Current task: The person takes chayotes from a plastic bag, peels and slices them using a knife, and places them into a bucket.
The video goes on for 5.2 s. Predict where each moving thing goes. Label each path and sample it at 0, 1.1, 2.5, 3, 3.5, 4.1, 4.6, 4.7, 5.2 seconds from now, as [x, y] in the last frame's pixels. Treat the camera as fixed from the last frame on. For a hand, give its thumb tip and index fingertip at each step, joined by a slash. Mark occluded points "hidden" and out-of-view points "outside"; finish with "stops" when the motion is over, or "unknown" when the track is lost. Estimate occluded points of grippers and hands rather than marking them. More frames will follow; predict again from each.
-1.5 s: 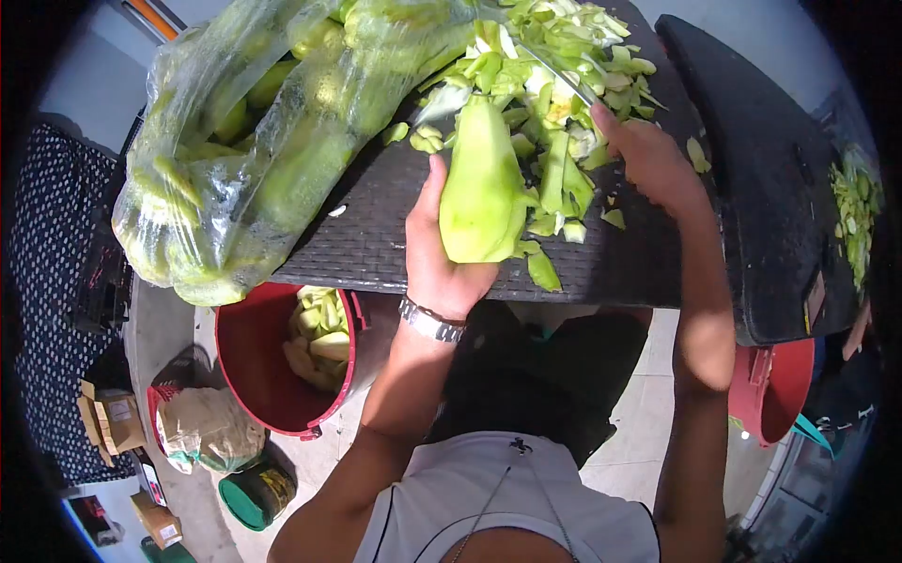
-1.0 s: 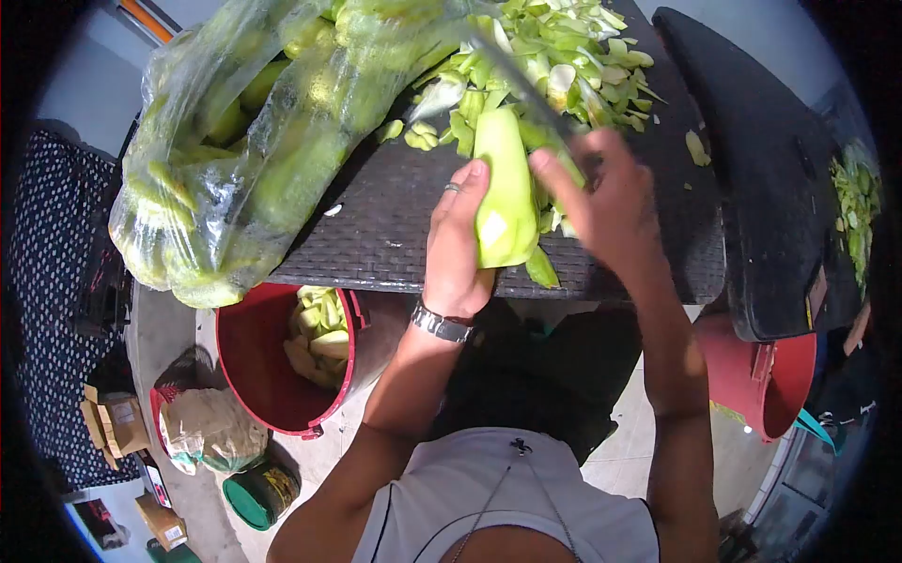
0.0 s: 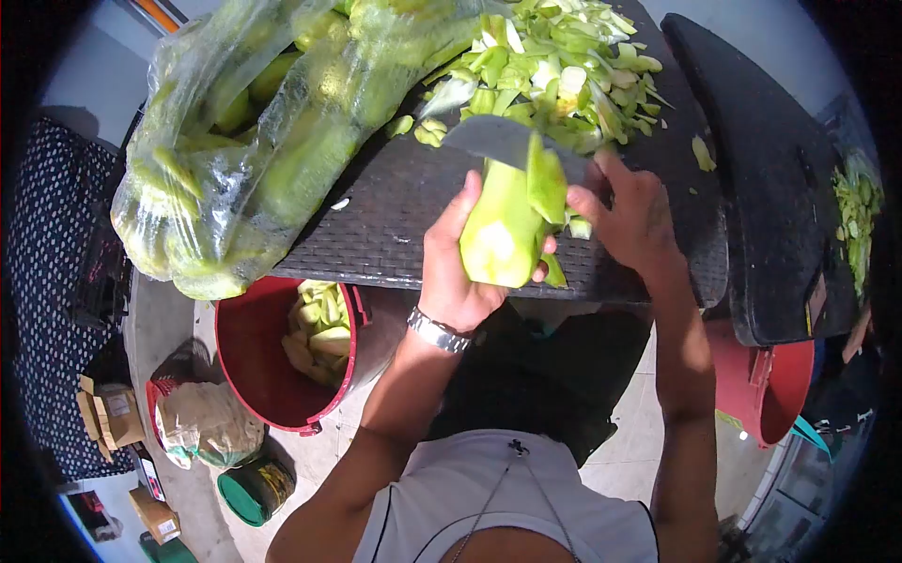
large knife with red handle: [519, 145] [504, 125] [459, 254] [461, 259] [472, 239] [497, 129] [561, 68] [544, 64] [451, 245]
peeled chayote: [505, 225] [503, 201] [501, 181] [502, 185] [498, 170] [505, 188] [468, 164] [469, 160] [489, 168]
left hand: [459, 172]/[533, 181] [453, 166]/[525, 168] [454, 152]/[518, 160] [466, 150]/[513, 156] [465, 157]/[518, 151] [459, 147]/[524, 150] [414, 134]/[471, 123] [410, 127]/[459, 117] [452, 143]/[501, 143]
right hand: [554, 202]/[596, 190] [549, 162]/[586, 157] [502, 295]/[551, 240] [505, 296]/[552, 236] [522, 279]/[573, 237] [551, 188]/[586, 182] [591, 105]/[616, 140] [585, 108]/[612, 139] [499, 276]/[544, 237]

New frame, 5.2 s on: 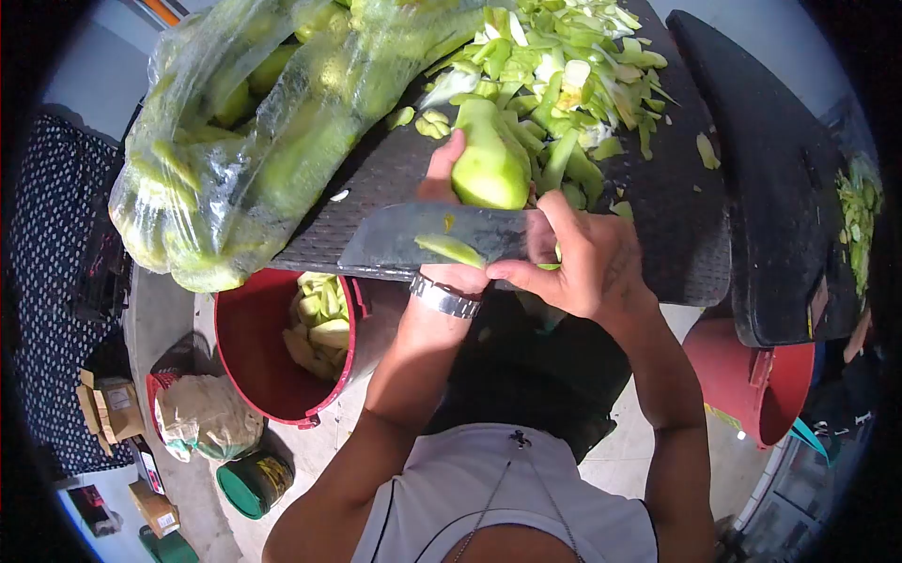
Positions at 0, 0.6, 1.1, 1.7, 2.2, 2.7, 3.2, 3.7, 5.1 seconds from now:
large knife with red handle: [451, 238] [486, 171] [479, 160] [566, 58] [451, 220] [464, 215] [505, 148] [505, 113] [458, 232]
peeled chayote: [490, 160] [488, 174] [498, 164] [502, 179] [495, 154] [507, 153] [507, 200] [490, 176] [510, 164]
left hand: [453, 135]/[503, 135] [448, 143]/[493, 136] [445, 151]/[499, 143] [457, 149]/[516, 145] [450, 141]/[506, 145] [470, 160]/[519, 154] [464, 169]/[521, 170] [446, 146]/[495, 133] [455, 158]/[519, 152]
right hand: [499, 270]/[545, 230] [536, 219]/[577, 198] [535, 209]/[578, 195] [591, 121]/[610, 117] [504, 268]/[550, 223] [532, 244]/[579, 219] [558, 201]/[581, 173] [556, 176]/[588, 172] [532, 256]/[568, 219]

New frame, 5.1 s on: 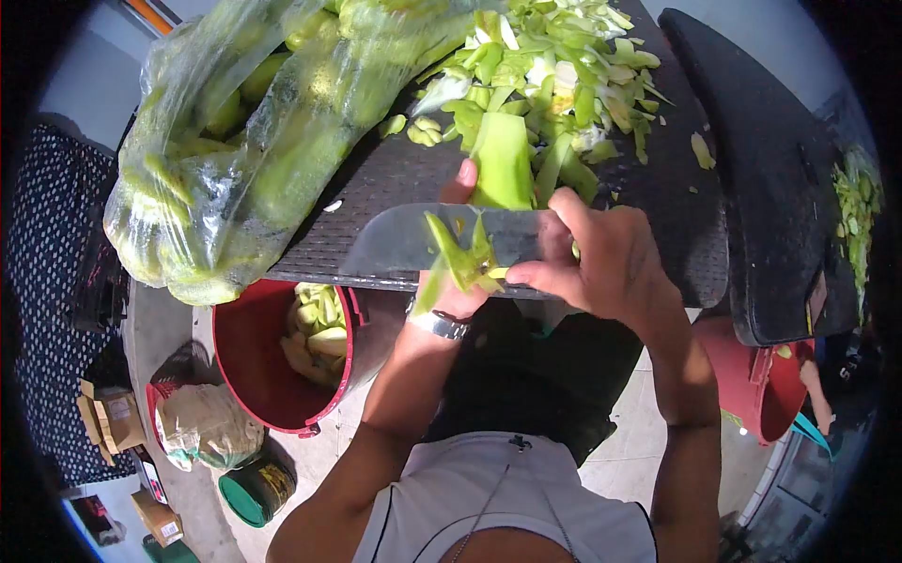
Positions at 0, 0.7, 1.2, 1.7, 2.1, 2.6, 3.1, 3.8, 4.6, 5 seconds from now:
large knife with red handle: [451, 242] [453, 227] [471, 239] [562, 106] [516, 175] [608, 138] [603, 185] [459, 257] [522, 76] [567, 54]
peeled chayote: [502, 172] [488, 168] [492, 189] [479, 194] [459, 184] [491, 223] [524, 247] [525, 212] [498, 223] [457, 216]
left hand: [446, 168]/[511, 159] [437, 150]/[503, 158] [440, 151]/[506, 164] [420, 151]/[489, 153] [422, 156]/[469, 137] [512, 249]/[519, 184] [543, 272]/[525, 204] [534, 279]/[528, 220] [532, 257]/[487, 177] [437, 182]/[457, 151]
right hand: [526, 265]/[562, 227] [520, 265]/[567, 239] [528, 268]/[574, 226] [598, 123]/[597, 176] [554, 259]/[530, 243] [611, 230]/[587, 208] [604, 276]/[608, 217] [524, 316]/[574, 195] [574, 119]/[562, 87] [578, 63]/[579, 104]

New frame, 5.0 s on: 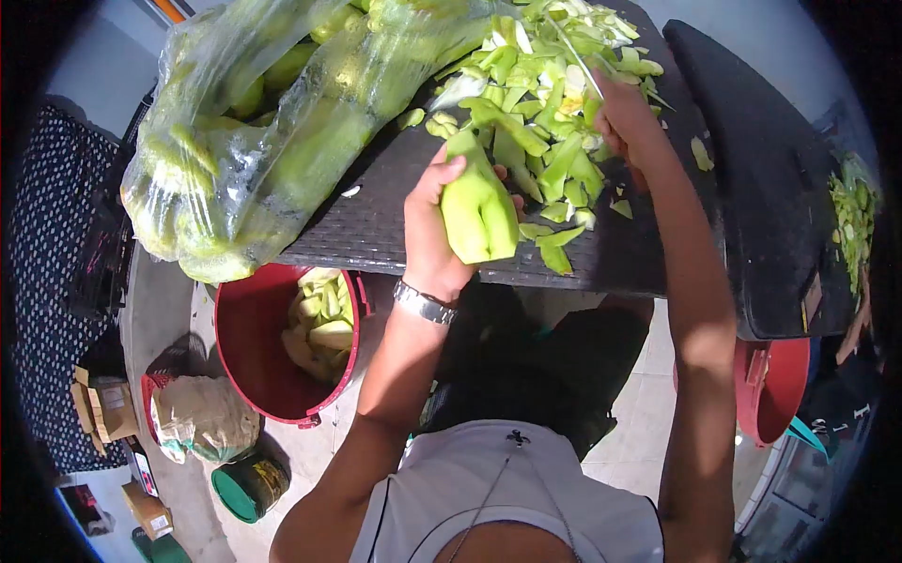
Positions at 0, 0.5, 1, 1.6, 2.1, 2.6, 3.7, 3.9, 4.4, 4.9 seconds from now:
large knife with red handle: [578, 59] [555, 150] [530, 168] [520, 189] [541, 194] [572, 179] [578, 214] [583, 209] [560, 201] [557, 196]
peeled chayote: [476, 200] [489, 181] [492, 187] [498, 207] [513, 214] [553, 205] [551, 211] [549, 210] [543, 202] [535, 202]
left hand: [461, 166]/[477, 141] [445, 133]/[480, 132] [451, 142]/[489, 135] [456, 157]/[489, 157] [471, 154]/[486, 157] [488, 133]/[501, 129] [556, 225]/[574, 178] [550, 229]/[568, 174] [544, 238]/[567, 164] [539, 241]/[557, 169]
right hand: [588, 68]/[587, 106] [584, 226]/[534, 213] [564, 238]/[530, 206] [552, 256]/[524, 216] [568, 255]/[535, 218] [613, 254]/[608, 217] [586, 236]/[594, 207] [607, 244]/[611, 223] [617, 258]/[608, 218] [613, 244]/[594, 196]

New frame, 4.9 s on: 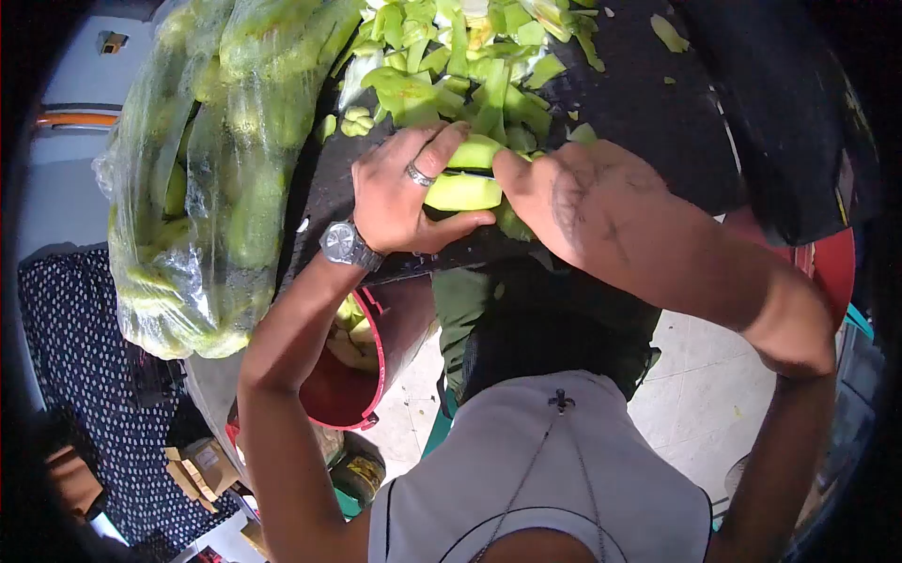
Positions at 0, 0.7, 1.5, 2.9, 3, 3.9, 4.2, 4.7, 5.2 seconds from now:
large knife with red handle: [472, 172] [476, 170] [602, 85] outside outside outside outside [502, 153] [508, 178]
peeled chayote: [465, 175] [453, 137] [456, 163] [315, 205] [312, 216] [307, 170] [378, 161] [438, 146] [441, 150]
peeled chayote half: hidden [447, 205] [359, 161] [315, 177] stops
left hand: [488, 215]/[469, 131] [481, 220]/[447, 137] [400, 174]/[352, 125] [275, 173]/[297, 155] [241, 179]/[307, 172] [285, 201]/[299, 176] [302, 175]/[360, 124] [354, 146]/[405, 102] [364, 141]/[394, 94]
right hand: [568, 199]/[516, 155] [503, 178]/[533, 184] [634, 157]/[640, 168] outside outside [601, 9]/[593, 4] [552, 70]/[542, 83] [536, 227]/[536, 139] [549, 253]/[542, 170]

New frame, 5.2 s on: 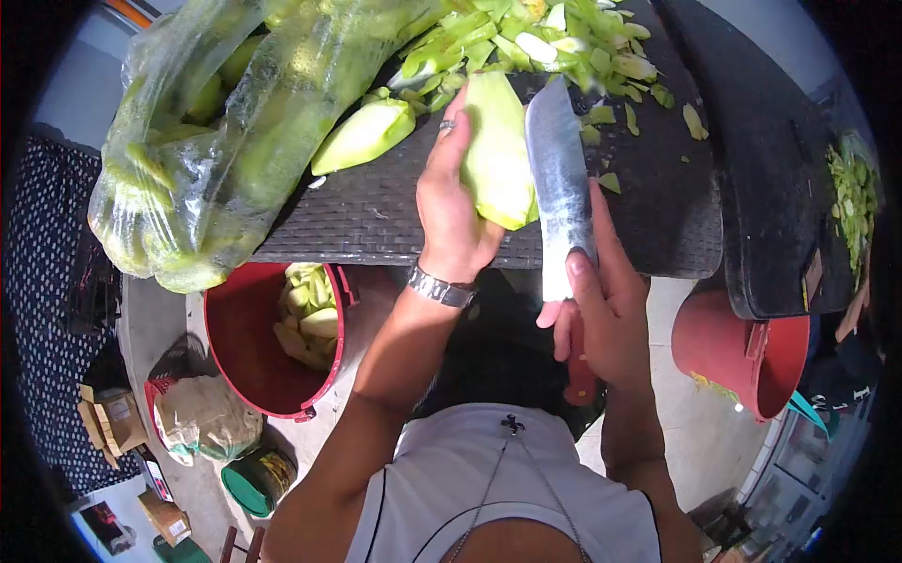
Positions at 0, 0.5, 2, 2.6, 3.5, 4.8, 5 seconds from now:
large knife with red handle: [561, 190] [564, 184] [490, 203] [468, 214] [472, 153] [638, 77] [581, 62]
left hand: [449, 112]/[483, 87] [471, 123]/[500, 96] [392, 113]/[505, 100] [398, 113]/[507, 115] [424, 145]/[488, 105] [301, 297]/[276, 266] [363, 182]/[339, 202]
right hand: [581, 260]/[587, 193] [577, 257]/[594, 190] [535, 290]/[578, 203] [519, 294]/[566, 210] [519, 225]/[563, 157] [636, 136]/[635, 130] [576, 140]/[580, 130]

